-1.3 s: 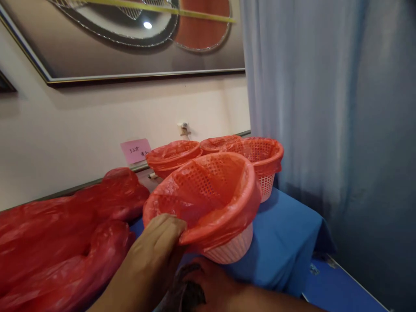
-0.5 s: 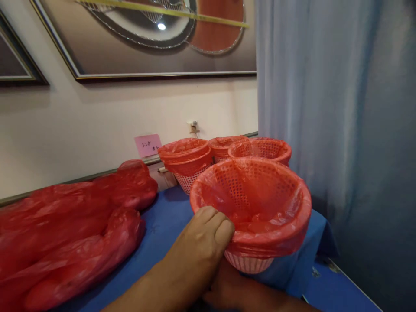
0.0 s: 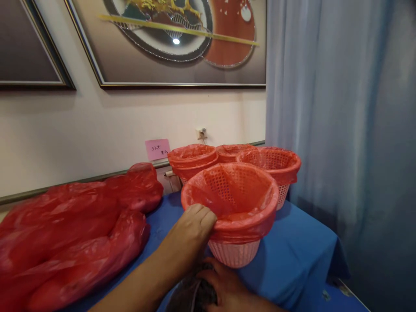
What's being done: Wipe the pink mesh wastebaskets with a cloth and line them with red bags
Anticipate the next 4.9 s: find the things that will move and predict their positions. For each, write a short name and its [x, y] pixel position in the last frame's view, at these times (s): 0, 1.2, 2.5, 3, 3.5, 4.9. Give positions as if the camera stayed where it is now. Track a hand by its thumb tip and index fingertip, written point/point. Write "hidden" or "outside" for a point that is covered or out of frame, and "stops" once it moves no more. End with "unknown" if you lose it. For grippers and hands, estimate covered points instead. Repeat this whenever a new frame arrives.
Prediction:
pale pink mesh wastebasket: [231, 217] [206, 208] [219, 198] [220, 195] [228, 190] [230, 199]
red plastic liner bag: [230, 199] [204, 189] [217, 180] [218, 178] [225, 175] [227, 185]
pink mesh wastebasket: [276, 175] [276, 175] [276, 175] [276, 175] [281, 179] [281, 188]
red plastic liner bag: [273, 162] [273, 162] [273, 162] [273, 162] [283, 161] [274, 167]
left hand: [211, 223]/[212, 233] [187, 210]/[186, 215] [208, 203]/[212, 199] [208, 200]/[211, 198] [216, 195]/[220, 192] [140, 225]/[77, 217]
right hand: outside/[194, 280] outside/[194, 281] [195, 300]/[190, 283] [262, 208]/[261, 190] [283, 172]/[275, 171] [174, 217]/[193, 184]

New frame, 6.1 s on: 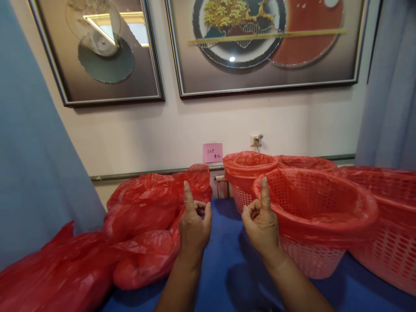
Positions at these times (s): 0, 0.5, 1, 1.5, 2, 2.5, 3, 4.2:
pale pink mesh wastebasket: [313, 225] [313, 225] [313, 225] [313, 225] [313, 225] [313, 225] [310, 221] [251, 239]
red plastic liner bag: [313, 206] [313, 206] [313, 206] [313, 206] [313, 206] [313, 206] [311, 208] [212, 241]
left hand: [207, 203]/[190, 183] [207, 203]/[183, 183] [211, 204]/[189, 182] [219, 214]/[218, 204] [249, 254]/[252, 232] [298, 246]/[294, 203] [287, 238]/[292, 241] [216, 287]/[188, 264]
right hand: [247, 208]/[262, 181] [245, 209]/[259, 181] [244, 210]/[255, 182] [227, 216]/[227, 228] [263, 284]/[261, 291] unknown

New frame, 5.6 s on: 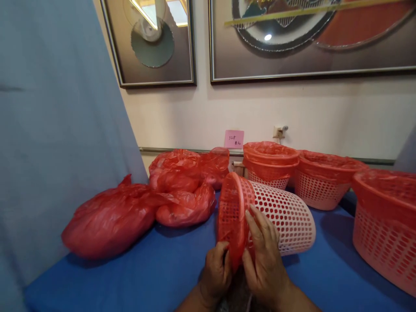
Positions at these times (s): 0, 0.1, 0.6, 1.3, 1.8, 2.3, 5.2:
pale pink mesh wastebasket: [270, 218] [269, 219] [268, 217] [263, 211] [264, 210] [265, 211] [264, 227]
left hand: [230, 253]/[234, 252] [229, 252]/[235, 252] [233, 253]/[239, 253] [234, 257]/[237, 261] [229, 263]/[234, 256] [239, 281]/[245, 281] unknown
right hand: [250, 245]/[248, 216] [250, 247]/[251, 217] [241, 265]/[250, 240] [247, 253]/[244, 239] [245, 252]/[240, 239] [248, 250]/[254, 229] [294, 247]/[306, 238]

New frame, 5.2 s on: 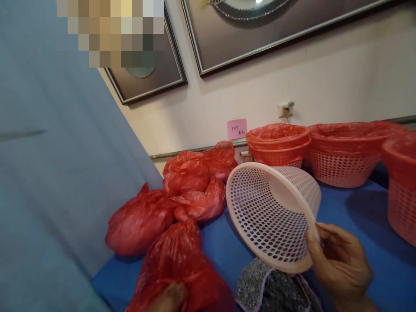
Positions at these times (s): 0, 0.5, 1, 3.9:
pale pink mesh wastebasket: [274, 215] [272, 215] [271, 213] [320, 228]
filled red plastic bag: [186, 178] [186, 178] [186, 178] [309, 197]
right hand: [303, 236]/[316, 226] [300, 236]/[312, 226] [300, 238]/[312, 226] [391, 207]/[398, 209]

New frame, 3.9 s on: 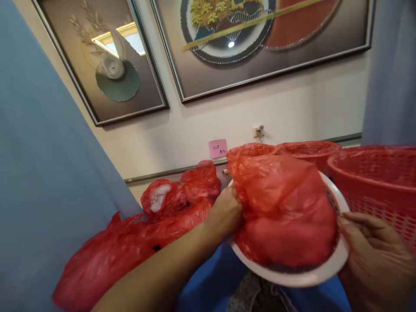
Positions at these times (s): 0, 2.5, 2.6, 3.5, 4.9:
pale pink mesh wastebasket: [292, 243] [263, 236] [242, 237] [174, 227] [182, 207]
filled red plastic bag: [283, 212] [260, 216] [243, 215] [176, 206] [184, 194]
filled red plastic bag: [182, 224] hidden [164, 187] [99, 307] [182, 262]
right hand: [334, 217]/[342, 217] [309, 199]/[318, 194] [293, 194]/[303, 188] [211, 193]/[216, 192] [257, 249]/[258, 246]

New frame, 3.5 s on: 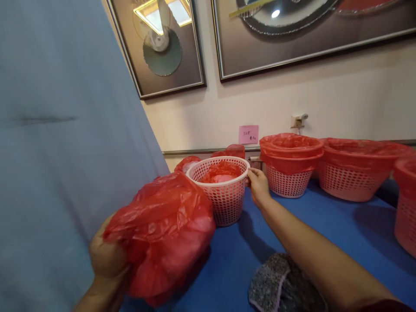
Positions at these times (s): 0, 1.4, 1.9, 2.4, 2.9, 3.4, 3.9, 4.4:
pale pink mesh wastebasket: [220, 191] [227, 175] stops
pink mesh wastebasket: [407, 206] [407, 206] outside outside outside outside [408, 226] [387, 214]
red plastic liner bag: [406, 175] [406, 175] outside outside outside [401, 196] outside [403, 187]
filled red plastic bag: [221, 173] [230, 164] stops
filled red plastic bag: [168, 234] [249, 215] stops
right hand: [247, 171]/[250, 171] [284, 230]/[285, 228] outside unknown

